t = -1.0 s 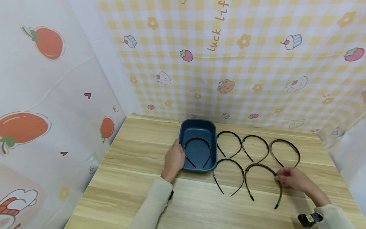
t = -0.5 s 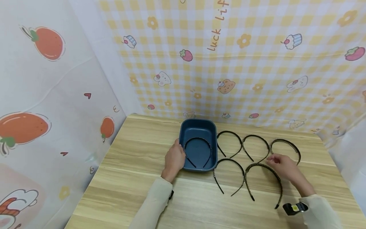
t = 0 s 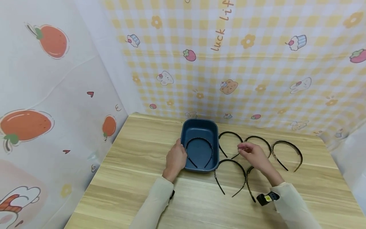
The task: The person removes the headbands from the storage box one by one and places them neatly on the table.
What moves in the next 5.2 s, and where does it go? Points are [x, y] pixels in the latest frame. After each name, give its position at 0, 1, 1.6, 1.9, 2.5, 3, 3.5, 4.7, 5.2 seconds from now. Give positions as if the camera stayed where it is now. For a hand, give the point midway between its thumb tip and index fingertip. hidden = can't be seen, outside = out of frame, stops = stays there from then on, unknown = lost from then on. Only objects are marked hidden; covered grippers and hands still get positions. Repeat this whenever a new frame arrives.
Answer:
right hand: [236, 149] [205, 139] [201, 139] [200, 140] [198, 141] [198, 146] [198, 143] [203, 144] [207, 143]

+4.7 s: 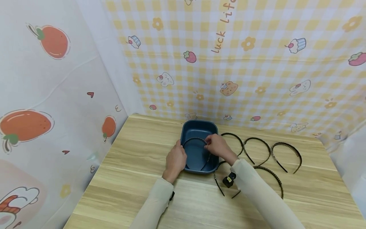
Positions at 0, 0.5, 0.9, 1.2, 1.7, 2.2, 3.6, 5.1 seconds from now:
thin black headband: [196, 153] [199, 151] [202, 150] [207, 149] [216, 149] [229, 151] [265, 171] [298, 189]
right hand: [203, 145] [207, 144] [211, 144] [216, 142] [226, 143] [238, 146] [275, 167] [310, 184]

